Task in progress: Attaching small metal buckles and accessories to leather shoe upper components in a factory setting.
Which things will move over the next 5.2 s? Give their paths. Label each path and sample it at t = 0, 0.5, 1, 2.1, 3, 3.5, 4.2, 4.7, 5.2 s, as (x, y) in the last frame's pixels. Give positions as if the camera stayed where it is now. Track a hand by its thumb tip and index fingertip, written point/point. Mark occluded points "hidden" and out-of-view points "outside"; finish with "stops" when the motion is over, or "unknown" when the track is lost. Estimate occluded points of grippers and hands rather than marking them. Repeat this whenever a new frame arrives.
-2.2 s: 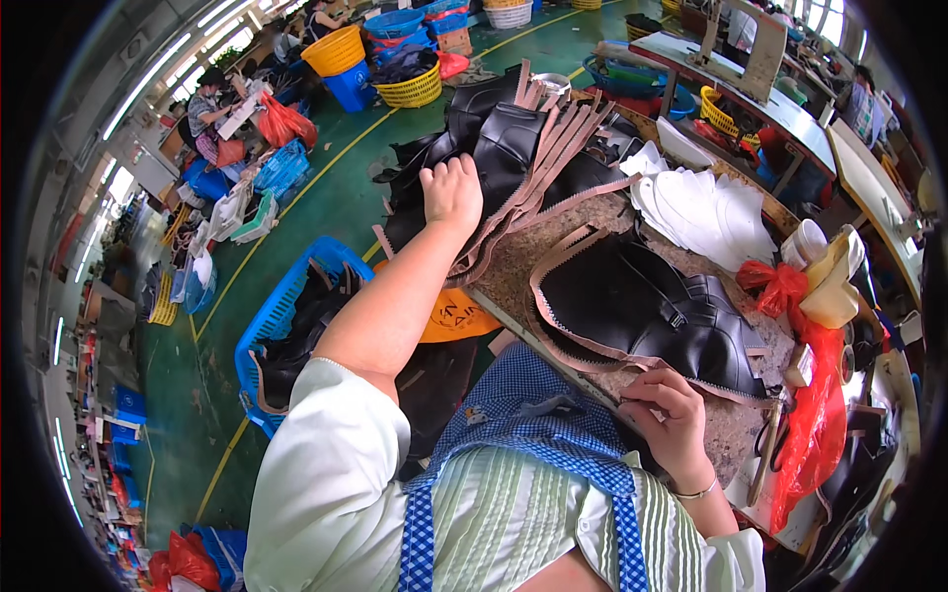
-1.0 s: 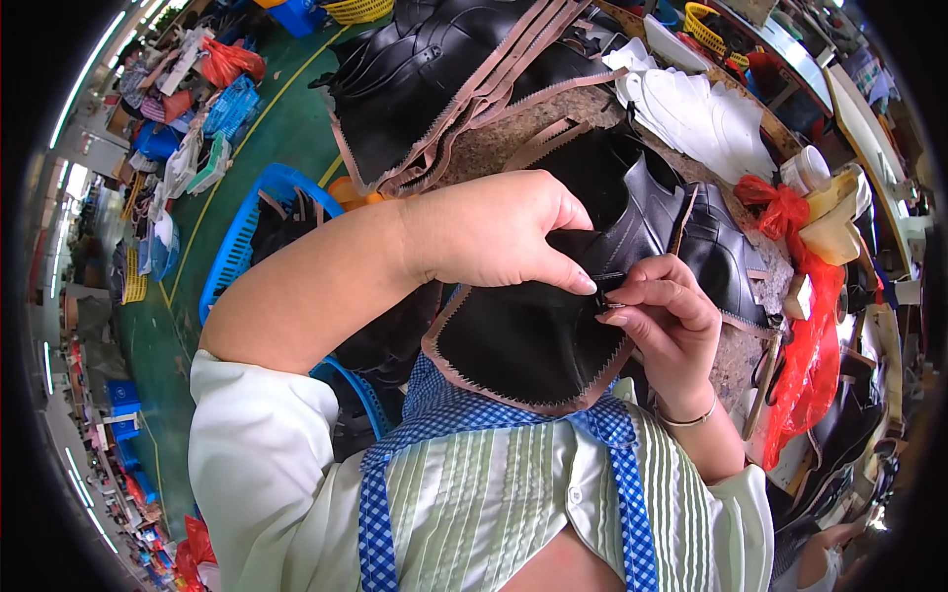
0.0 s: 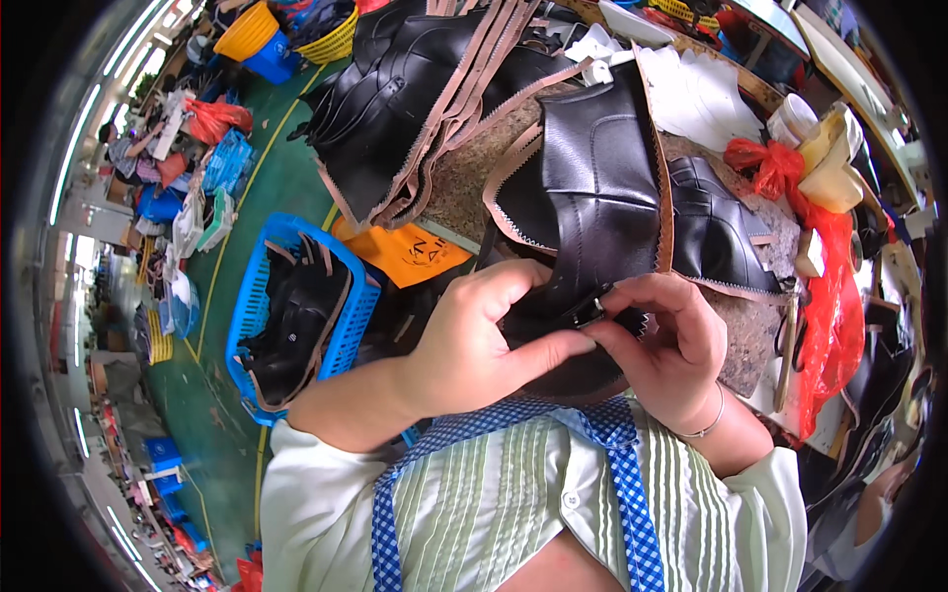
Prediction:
black leather shoe upper with pink trim: (595, 244) (580, 235) (577, 228) (472, 266) (494, 315) (516, 322) (572, 207) (633, 200) (621, 195)
small metal buckle: (587, 314) (573, 326) (570, 335) hidden hidden hidden hidden (647, 189) (647, 189)
left hand: (575, 343)/(562, 294) (563, 351)/(565, 300) (558, 358)/(569, 309) (560, 375)/(579, 339) (540, 366)/(574, 332) (522, 383)/(575, 334) (600, 267)/(637, 224) (599, 264)/(617, 229) (597, 267)/(610, 237)
right hand: (591, 326)/(619, 289) (593, 331)/(612, 316) (590, 339)/(620, 332) (623, 352)/(632, 337) (628, 360)/(615, 304) (609, 392)/(605, 343) (641, 295)/(660, 266) (745, 175)/(757, 174) (745, 156)/(753, 149)

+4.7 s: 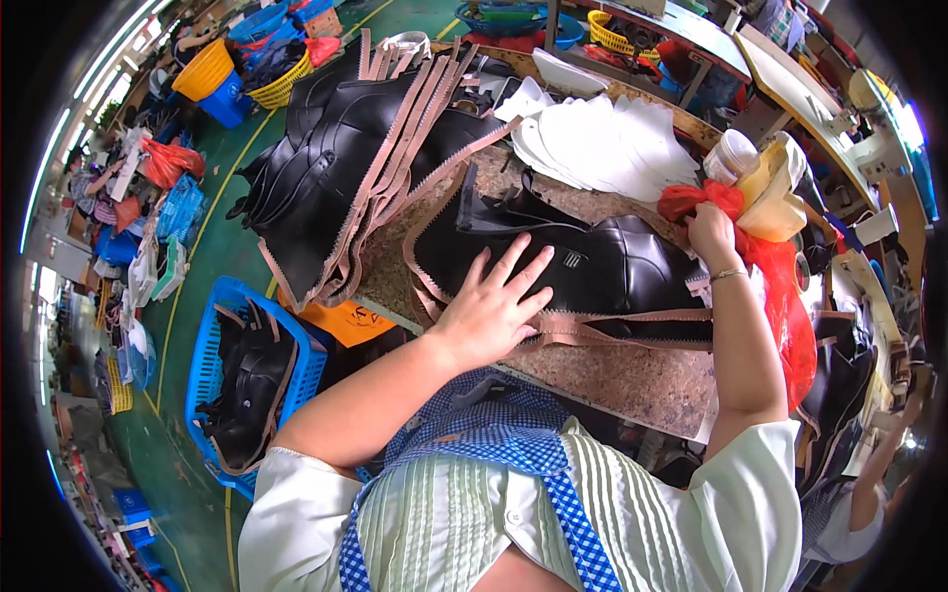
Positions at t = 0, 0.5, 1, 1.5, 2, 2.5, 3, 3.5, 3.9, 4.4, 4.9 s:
black leather shoe upper with pink trim: (338, 166) (338, 166) (338, 166) (338, 166) (338, 166) (338, 166) (338, 166) (338, 166) (338, 166) (339, 158) (321, 251)
small metal buckle: hidden hidden hidden (548, 360) (525, 412) (501, 424) (515, 404) (513, 392) (510, 376) (508, 401) (506, 428)
left hand: (530, 332)/(545, 297) (526, 338)/(537, 308) (527, 362)/(534, 342) (535, 372)/(537, 345) (505, 408)/(517, 391) (490, 403)/(513, 405) (502, 425)/(499, 406) (493, 408)/(494, 403) (502, 388)/(501, 380) (311, 176)/(287, 167) (305, 190)/(280, 162)
right hand: (680, 217)/(693, 214) (679, 199)/(688, 190) (690, 226)/(691, 217) (559, 366)/(565, 339) (531, 428)/(541, 412) (514, 440)/(515, 428) (534, 439)/(522, 429) (524, 405)/(529, 397) (512, 397)/(519, 384) (564, 376)/(579, 357) (548, 419)/(547, 405)

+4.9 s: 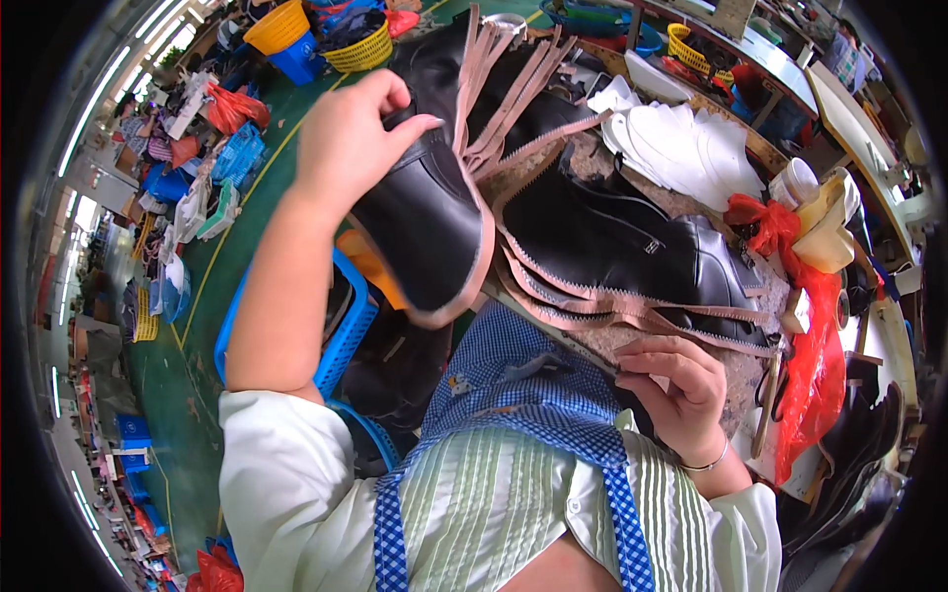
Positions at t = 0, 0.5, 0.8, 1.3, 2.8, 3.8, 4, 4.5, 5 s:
black leather shoe upper with pink trim: (427, 185) (559, 401) (554, 375) (567, 372) (584, 335) (600, 331) (578, 357) (559, 371) (565, 382)
small metal buckle: (589, 380) (583, 405) (586, 374) (602, 355) (580, 379) hidden hidden hidden hidden
left hand: (422, 125)/(403, 92) (528, 401)/(536, 380) (568, 336)/(572, 306) (580, 337)/(581, 309) (568, 395)/(571, 353) (566, 405)/(578, 370) (562, 412)/(578, 380) (543, 401)/(569, 368) (535, 401)/(568, 366)
right hand: (622, 382)/(628, 364) (586, 413)/(591, 394) (588, 386)/(590, 368) (595, 368)/(600, 347) (599, 385)/(627, 379) (624, 371)/(627, 347) (618, 387)/(621, 374) (598, 416)/(622, 397) (605, 410)/(613, 401)

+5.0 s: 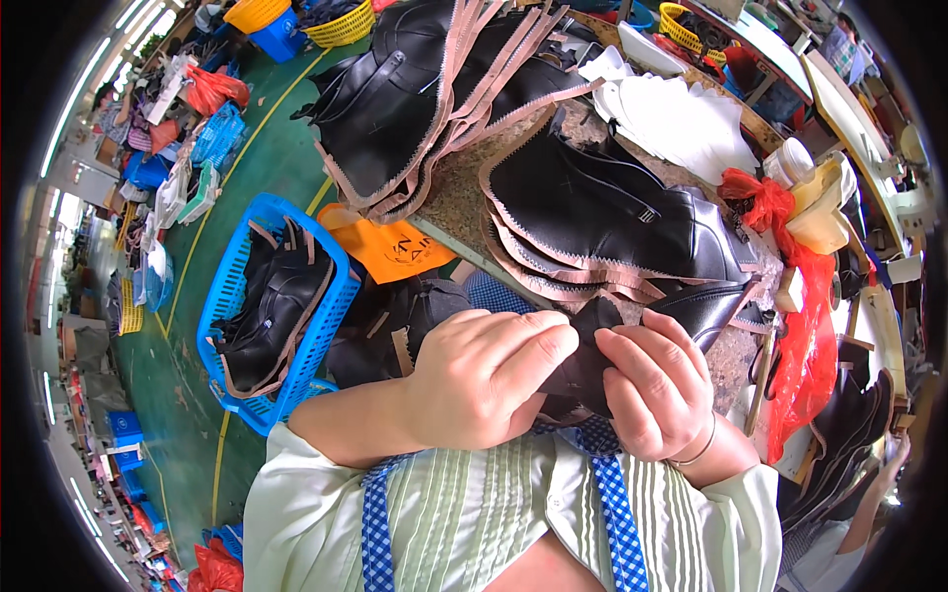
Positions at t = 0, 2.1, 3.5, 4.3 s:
black leather shoe upper with pink trim: (563, 355) (628, 214) (609, 207) (609, 207)
small metal buckle: hidden hidden (614, 331) (601, 303)
left hand: (529, 376)/(566, 337) (585, 287)/(615, 257) (593, 350)/(606, 307) (588, 321)/(592, 300)
right hand: (606, 385)/(615, 375) (729, 222)/(738, 222) (620, 320)/(604, 318) (608, 317)/(618, 307)

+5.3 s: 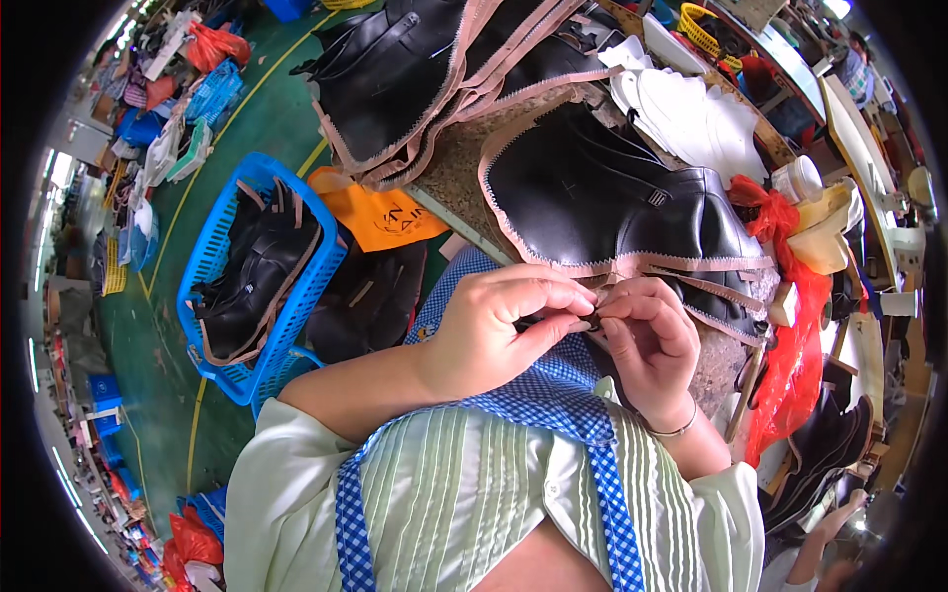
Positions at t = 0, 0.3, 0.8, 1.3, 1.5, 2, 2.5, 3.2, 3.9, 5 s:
black leather shoe upper with pink trim: (407, 62) (407, 62) (428, 39) (437, 51) (554, 68) (563, 301) (578, 279) (609, 249) (573, 240) (602, 240)
small metal buckle: (592, 318) (590, 309) hidden hidden hidden (593, 331) (596, 310) (590, 316) (580, 334) hidden
left hand: (575, 323)/(583, 308) (577, 316)/(583, 301) (441, 23)/(411, 4) (412, 27)/(391, 19) (446, 42)/(461, 12) (551, 301)/(574, 268) (567, 294)/(584, 262) (578, 342)/(571, 293) (563, 351)/(568, 313) (544, 369)/(565, 337)
right hand: (603, 321)/(608, 312) (605, 316)/(613, 299) (641, 296)/(643, 277) (627, 325)/(637, 304) (621, 391)/(628, 374) (593, 342)/(602, 319) (594, 321)/(602, 300) (589, 328)/(640, 289) (581, 344)/(616, 319) (626, 325)/(627, 298)

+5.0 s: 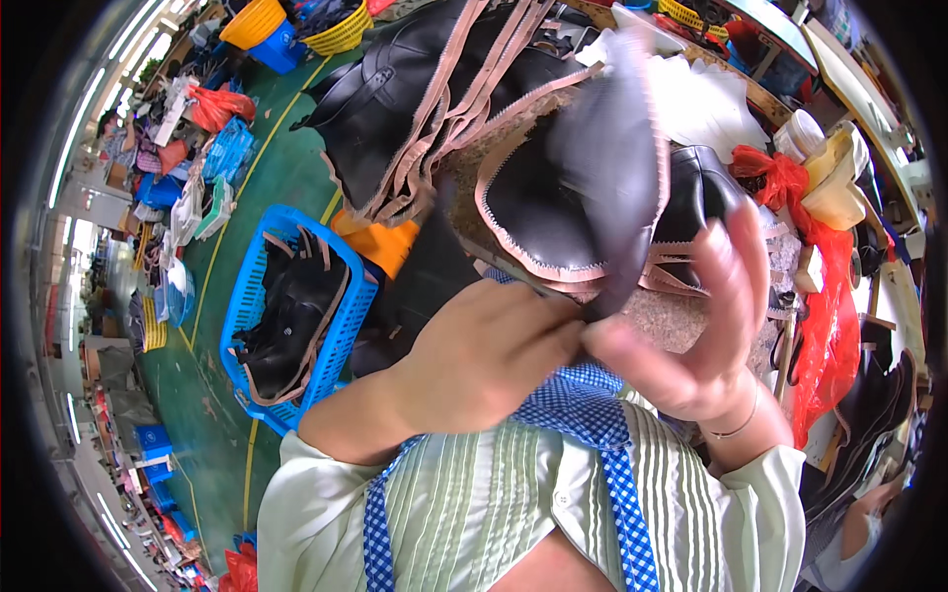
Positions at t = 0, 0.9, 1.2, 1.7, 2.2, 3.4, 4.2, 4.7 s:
black leather shoe upper with pink trim: (600, 237) (493, 346) (493, 355) (492, 356) (492, 379) (490, 358) (480, 356) (490, 344)
left hand: (546, 369)/(562, 336) (507, 381)/(545, 347) (511, 381)/(552, 348) (511, 387)/(551, 341) (555, 408)/(570, 387) (519, 406)/(539, 373) (536, 394)/(547, 367) (522, 404)/(550, 359)
right hand: (614, 315)/(596, 288) (597, 385)/(612, 359) (602, 390)/(611, 360) (596, 387)/(601, 352) (596, 438)/(626, 389) (600, 402)/(604, 395) (602, 398)/(587, 351) (597, 398)/(580, 393)

